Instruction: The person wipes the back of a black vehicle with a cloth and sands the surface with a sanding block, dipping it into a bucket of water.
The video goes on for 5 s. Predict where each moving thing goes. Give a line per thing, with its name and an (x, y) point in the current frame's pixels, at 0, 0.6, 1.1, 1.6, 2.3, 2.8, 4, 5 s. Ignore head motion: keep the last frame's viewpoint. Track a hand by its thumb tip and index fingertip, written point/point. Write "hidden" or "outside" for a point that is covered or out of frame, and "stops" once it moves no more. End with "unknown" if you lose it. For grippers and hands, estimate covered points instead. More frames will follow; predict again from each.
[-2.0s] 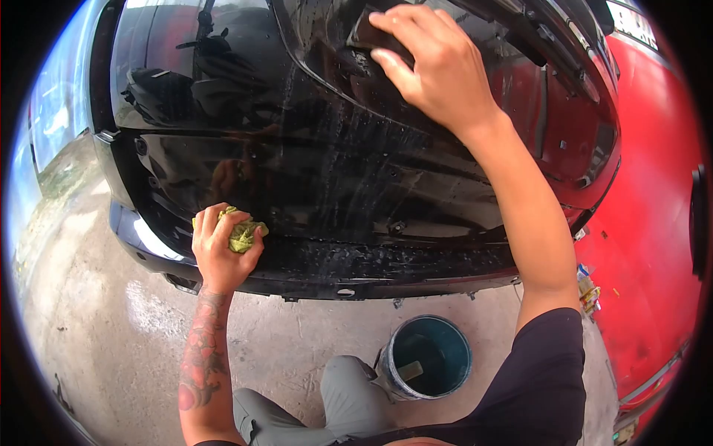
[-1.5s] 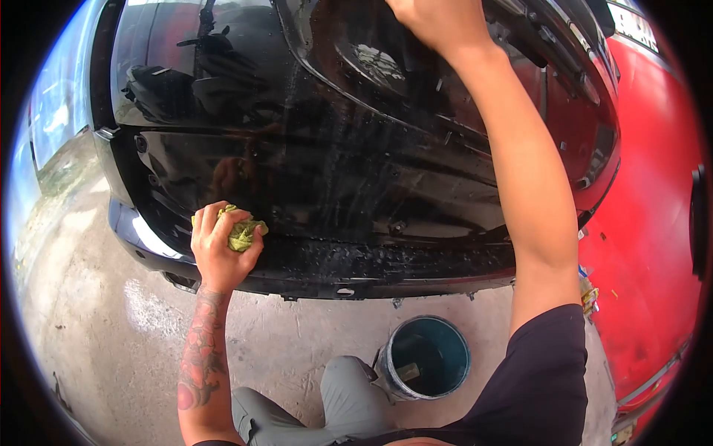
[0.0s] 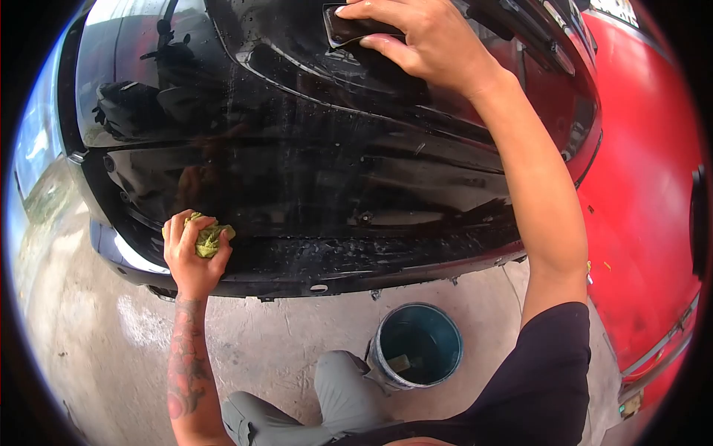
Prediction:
black sanding block: (354, 25) (407, 38) (402, 53) (435, 36) outside outside hidden hidden
right hand: (377, 41)/(357, 13) (425, 57)/(409, 29) (408, 69)/(396, 41) (432, 52)/(424, 23) outside (412, 2)/outside outside outside

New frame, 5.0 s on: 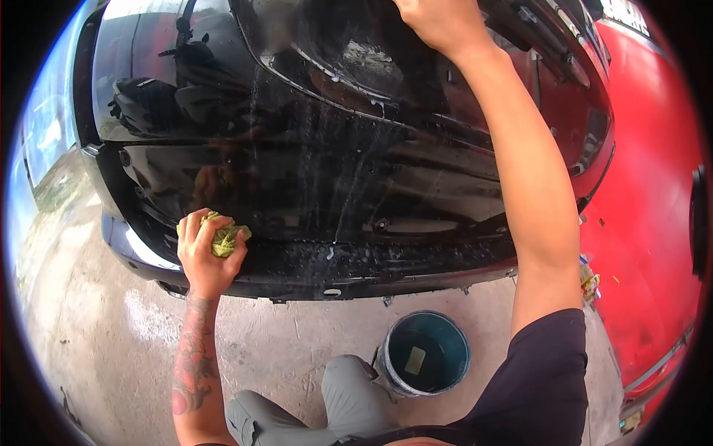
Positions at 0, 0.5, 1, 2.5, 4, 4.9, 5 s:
yellow-green cloth: (226, 237) (226, 237) (225, 239) (226, 239) (215, 310) (226, 288) (235, 288)
black sanding block: hidden hidden (405, 39) hidden (250, 245) (237, 259) (245, 260)
pale green sponge block: (416, 360) (416, 360) (416, 360) (416, 360) (416, 360) (427, 344) (450, 338)
left hand: (234, 236)/(225, 222) (235, 236)/(224, 222) (236, 236)/(226, 224) (235, 235)/(225, 222) (197, 251)/(206, 224) (193, 243)/(225, 232) (206, 244)/(231, 236)
right hand: outside (367, 13)/outside (407, 50)/(403, 21) outside (294, 301)/(297, 274) (423, 351)/(431, 344) (449, 346)/(453, 340)

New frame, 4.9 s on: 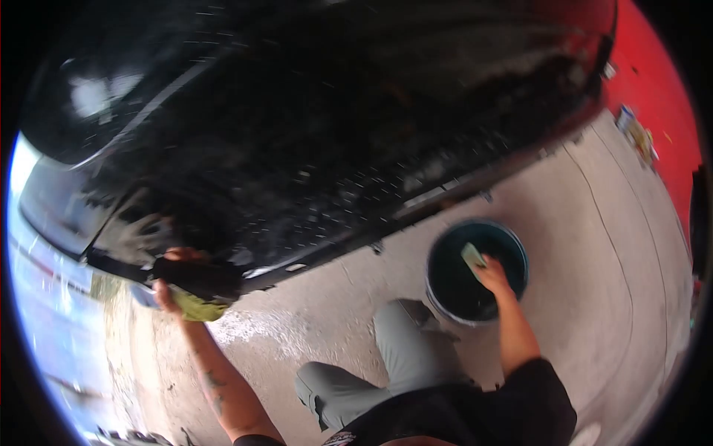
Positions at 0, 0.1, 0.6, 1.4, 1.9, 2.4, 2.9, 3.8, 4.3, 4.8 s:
pale green sponge block: (475, 259) (493, 252) (576, 260) hidden outside outside outside (405, 233) (468, 288) (482, 260)
left hand: (156, 287)/(177, 259) (158, 286)/(180, 262) (159, 283)/(182, 258) (168, 274)/(186, 254) (166, 273)/(186, 252) (171, 281)/(190, 258) (170, 282)/(188, 260) (164, 287)/(187, 262) (167, 288)/(188, 259) (171, 292)/(190, 262)
right hand: (474, 267)/(482, 255) (496, 261)/(501, 249) (575, 274)/(576, 262) (36, 151)/(46, 131) outside unknown

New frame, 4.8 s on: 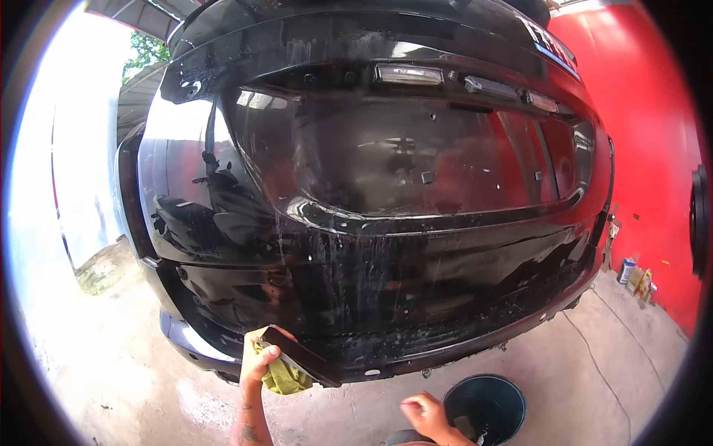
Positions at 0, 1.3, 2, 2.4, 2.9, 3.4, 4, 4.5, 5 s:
yellow-green cloth: (283, 374) (286, 370) (288, 368) (290, 367) (296, 367) (300, 364) stops
black sanding block: (301, 357) (415, 410) (474, 422) (468, 420) (469, 420) (468, 419) (468, 423) stops
right hand: (405, 409)/(406, 401) (417, 427)/(415, 406) (471, 432)/(479, 424) (467, 430)/(474, 421) stops

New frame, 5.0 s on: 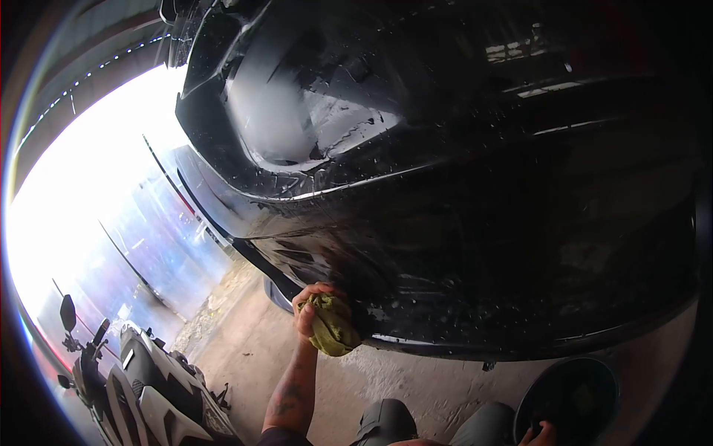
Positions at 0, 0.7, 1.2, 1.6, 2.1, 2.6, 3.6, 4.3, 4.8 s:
black sanding block: (535, 428) (534, 429) (538, 425) (560, 420) (574, 442) (574, 444) (549, 433) (544, 435) (542, 438)
right hand: (533, 428)/(543, 422) (531, 431)/(541, 426) (530, 431)/(544, 425) (549, 428)/(564, 423) (587, 438)/(577, 433) (586, 440)/(577, 435) (543, 437)/(555, 435) (535, 441)/(550, 437) (533, 441)/(549, 436)

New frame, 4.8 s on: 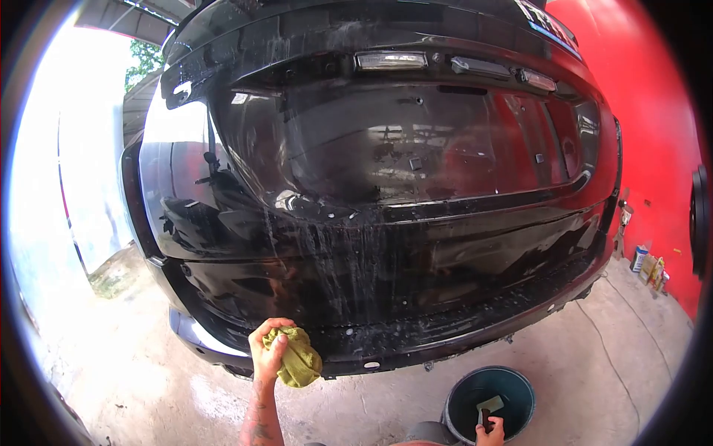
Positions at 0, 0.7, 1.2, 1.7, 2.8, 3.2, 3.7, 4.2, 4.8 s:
yellow-green cloth: (296, 358) (297, 358) (298, 357) (298, 357) (369, 440) outside outside outside outside
black sanding block: (485, 420) (485, 421) (484, 420) (482, 418) (434, 421) (395, 442) outside outside outside
left hand: (285, 336)/(291, 325) (284, 336)/(290, 325) (284, 336)/(290, 325) (284, 335)/(289, 325) (365, 408)/(363, 397) (378, 434)/(358, 415) outside/(335, 436) outside/(330, 445) outside
right hand: (479, 425)/(489, 418) (479, 425)/(490, 418) (479, 425)/(490, 419) (478, 423)/(489, 415) (432, 410)/(428, 408) (398, 429)/(385, 431) outside outside outside

